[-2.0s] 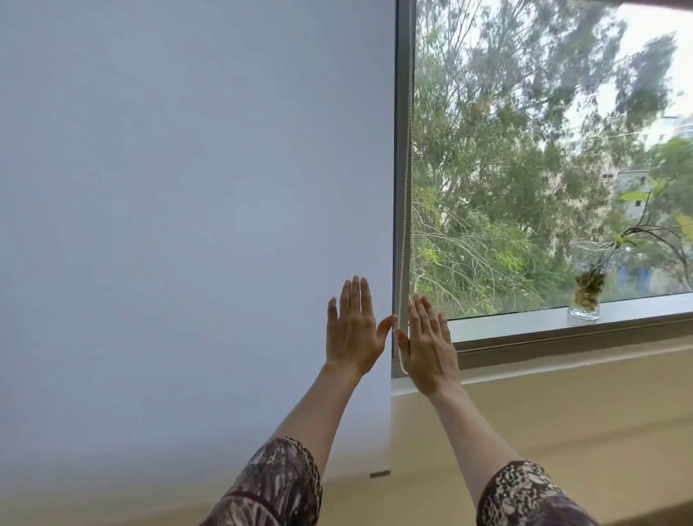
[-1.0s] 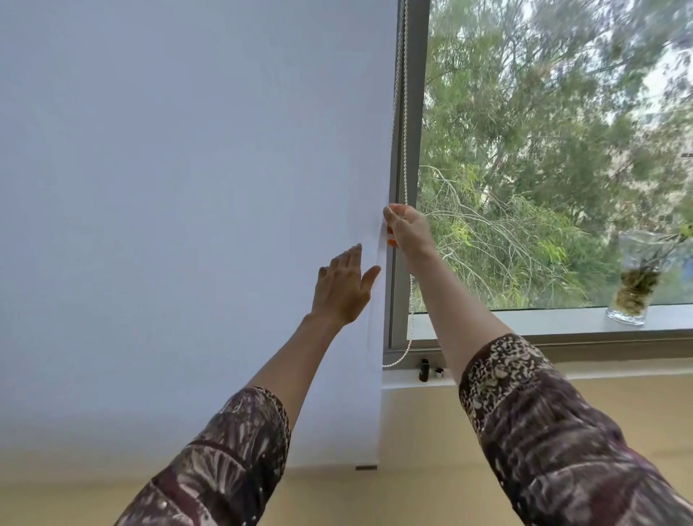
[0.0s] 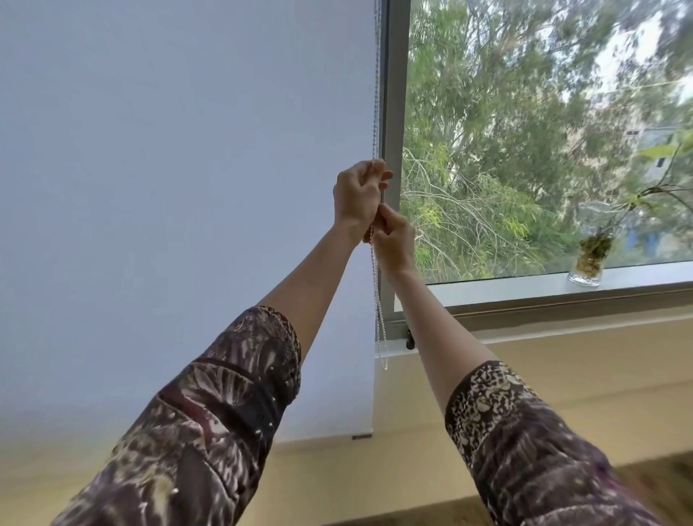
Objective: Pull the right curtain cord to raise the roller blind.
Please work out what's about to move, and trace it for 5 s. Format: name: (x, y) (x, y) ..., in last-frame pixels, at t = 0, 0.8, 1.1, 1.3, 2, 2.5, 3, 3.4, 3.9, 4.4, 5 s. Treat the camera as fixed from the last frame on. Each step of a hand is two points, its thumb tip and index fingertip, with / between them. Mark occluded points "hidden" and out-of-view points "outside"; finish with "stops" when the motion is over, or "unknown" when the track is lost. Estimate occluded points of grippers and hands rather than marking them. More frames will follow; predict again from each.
white beaded cord loop: (376, 179) (348, 187) (352, 194) (359, 197) (346, 188) (352, 177) (351, 146) (371, 126) hidden hidden hidden
pale grey roller blind: (186, 228) (175, 214) (171, 207) (169, 206) (135, 196) (112, 179) (80, 144) (34, 119) outside outside outside
left hand: (378, 168)/(384, 169) (354, 247)/(371, 253) (351, 278)/(367, 285) (354, 303)/(372, 311) (346, 331)/(359, 341) (339, 266)/(351, 268) (347, 163)/(376, 179) (369, 126)/(398, 141) (401, 154)/(455, 145) (402, 291)/(476, 297) (431, 454)/(481, 488)
right hand: (377, 222)/(364, 225) (366, 316)/(360, 323) (382, 274)/(364, 273) (381, 210)/(363, 215) (360, 99)/(340, 110) (378, 154)/(357, 151) (370, 234)/(348, 243) (374, 314)/(356, 333) (397, 383)/(377, 418) (438, 414)/(408, 448) (533, 12)/(450, 74)

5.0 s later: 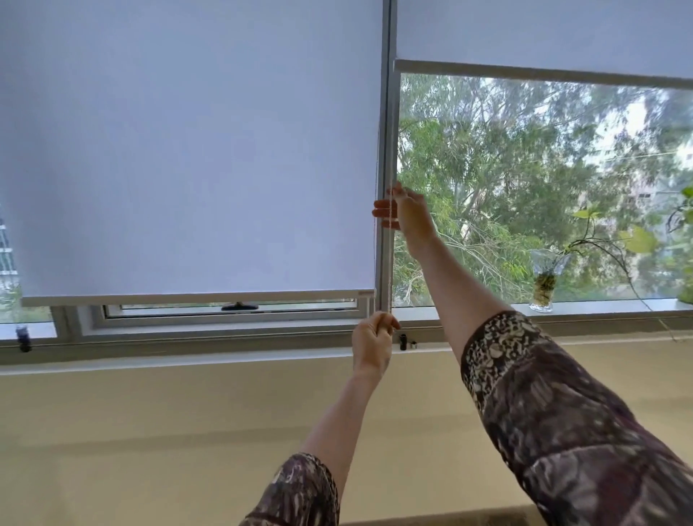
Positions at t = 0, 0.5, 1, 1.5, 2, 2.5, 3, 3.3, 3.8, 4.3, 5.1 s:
white beaded cord loop: (388, 184) (395, 190) (389, 192) (400, 181) (387, 190) (388, 190) (377, 186) (389, 188) (400, 192) (397, 184) (392, 198)
pale grey roller blind: (193, 150) (188, 145) (196, 136) (203, 127) (203, 114) (187, 102) (167, 84) (169, 81) (176, 78) (197, 71) (213, 62)
left hand: (385, 325)/(400, 330) (380, 339)/(392, 350) (372, 238)/(388, 251) (400, 192)/(407, 195) (382, 214)/(396, 212) (377, 289)/(395, 285) (380, 331)/(398, 337) (378, 334)/(393, 345) (380, 257)/(384, 264) (392, 196)/(401, 199) (396, 244)/(412, 238)
right hand: (398, 186)/(385, 195) (401, 205)/(389, 213) (396, 236)/(383, 242) (399, 265)/(387, 273) (386, 305)/(381, 319) (405, 221)/(390, 239) (387, 161)/(376, 170) (399, 179)/(384, 182) (406, 219)/(392, 228) (395, 273)/(383, 282) (392, 331)/(381, 339)

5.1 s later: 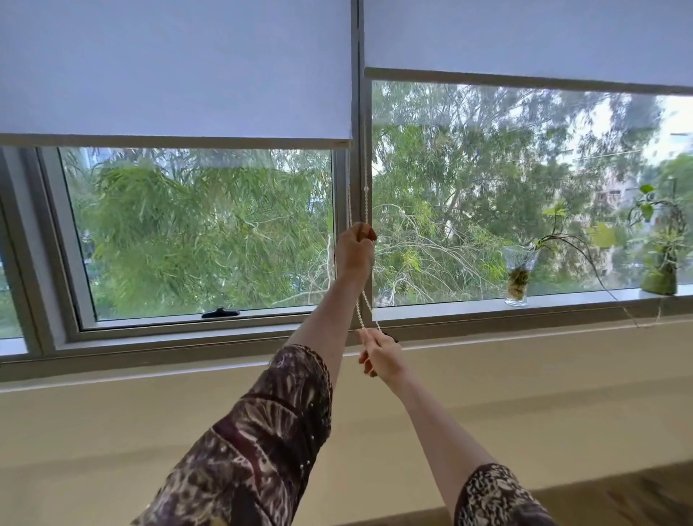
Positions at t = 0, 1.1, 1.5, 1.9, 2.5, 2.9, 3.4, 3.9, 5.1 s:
white beaded cord loop: (360, 201) (363, 190) (367, 196) (367, 172) (356, 164) (332, 166) (319, 141) (318, 135) (273, 53)
pale grey roller blind: (175, 73) (156, 43) (167, 34) (167, 6) outside outside outside outside outside
left hand: (365, 245)/(379, 239) (362, 265)/(376, 280) (379, 200)/(388, 210) (368, 194)/(383, 192) (349, 278)/(364, 274) (349, 287)/(367, 285) (321, 273)/(340, 284) (306, 196)/(329, 205) (284, 255)/(296, 244)
right hand: (365, 329)/(355, 337) (385, 238)/(371, 249) (366, 279)/(355, 289) (367, 313)/(360, 324) (372, 197)/(356, 216) (356, 169)/(341, 166) (340, 190)/(323, 190) (321, 242)/(299, 246) (297, 176)/(284, 189)

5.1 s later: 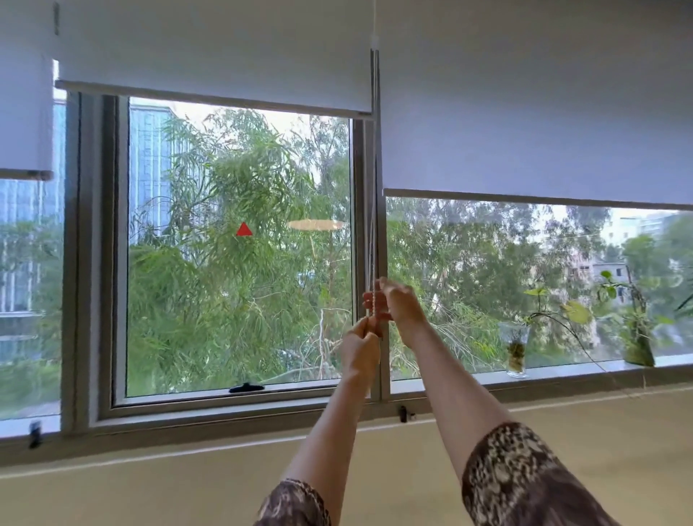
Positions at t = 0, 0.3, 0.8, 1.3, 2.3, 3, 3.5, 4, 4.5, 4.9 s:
white beaded cord loop: (374, 217) (381, 226) (386, 213) (391, 208) (387, 209) (382, 210) (398, 201) (404, 202) (401, 209) (398, 216)
pale grey roller blind: (214, 52) (215, 52) outside outside outside outside outside outside outside (276, 5)
left hand: (372, 336)/(386, 329) (381, 362)/(396, 360) (368, 278)/(386, 291) (387, 264)/(397, 261) (379, 269)/(395, 277) (377, 253)/(392, 240) (401, 281)/(415, 265) (390, 256)/(405, 257) (401, 229)/(410, 236) (401, 252)/(405, 255)
right hand: (383, 284)/(371, 291) (388, 269)/(374, 271) (377, 317)/(364, 319) (395, 340)/(382, 349) (393, 228)/(381, 229) (382, 321)/(374, 331) (405, 217)/(391, 228) (405, 201)/(393, 209) (403, 264)/(394, 274) (399, 319)/(395, 329)

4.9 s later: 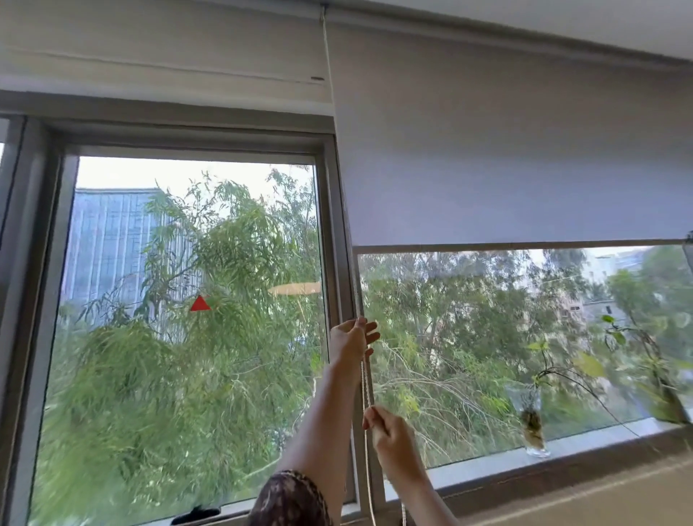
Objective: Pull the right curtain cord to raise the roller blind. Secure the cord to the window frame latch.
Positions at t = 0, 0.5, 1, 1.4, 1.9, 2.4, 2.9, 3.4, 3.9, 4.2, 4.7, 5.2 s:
white beaded cord loop: (356, 277) (362, 330) (365, 362) (347, 366) (336, 364) (335, 385) (344, 387) (358, 386) (368, 398) (361, 406) (358, 429) (364, 434)
left hand: (364, 323)/(371, 325) (370, 349)/(371, 350) (366, 411)/(376, 401) (351, 434)/(360, 425) (341, 458)/(352, 454) (344, 474)/(353, 475) (348, 488)/(355, 492) (368, 513)/(368, 510) outside/(377, 525) outside/(377, 525) (377, 522)/(373, 518) (381, 519)/(380, 516)
right hand: (369, 418)/(365, 436) (375, 465)/(377, 486) (381, 520)/outside (371, 501)/(362, 504) (340, 387)/(337, 389) (338, 415)/(333, 421) (343, 419)/(339, 427) (356, 478)/(358, 482) (371, 509)/(370, 510) (375, 524)/(373, 520) (413, 524)/(412, 521) outside

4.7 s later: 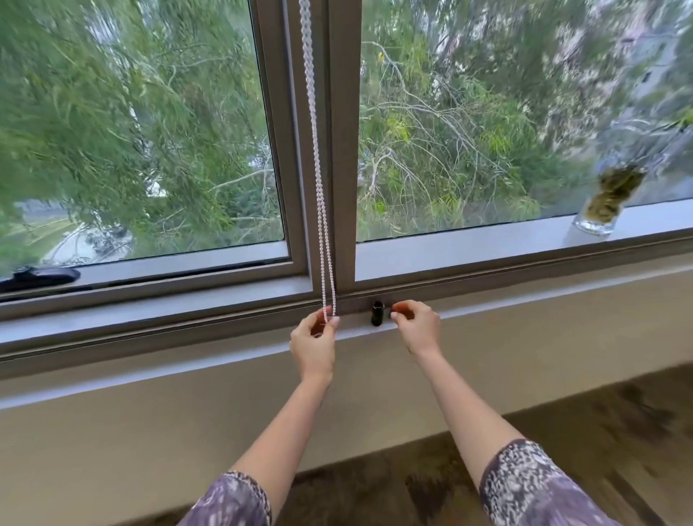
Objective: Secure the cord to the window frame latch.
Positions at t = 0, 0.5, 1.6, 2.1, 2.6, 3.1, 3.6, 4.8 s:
white beaded cord loop: (318, 174) (331, 184) (345, 193) (347, 185) (335, 183) (375, 180) (401, 176) (406, 181)
small black cord weight cap: (395, 311) (396, 312) (346, 314) (337, 323) (335, 329) (366, 327) (386, 317) (389, 302)
left hand: (337, 318)/(332, 311) (344, 314)/(342, 312) (343, 327)/(347, 327) (338, 337)/(340, 330) (341, 338)/(338, 329) (364, 338)/(367, 327) (366, 337)/(360, 326) (373, 320)/(371, 306)
right hand: (394, 316)/(392, 311) (396, 315)/(401, 315) (341, 321)/(339, 306) (334, 332)/(328, 316) (346, 324)/(336, 310) (359, 335)/(359, 323) (380, 326)/(381, 315) (383, 309)/(386, 300)

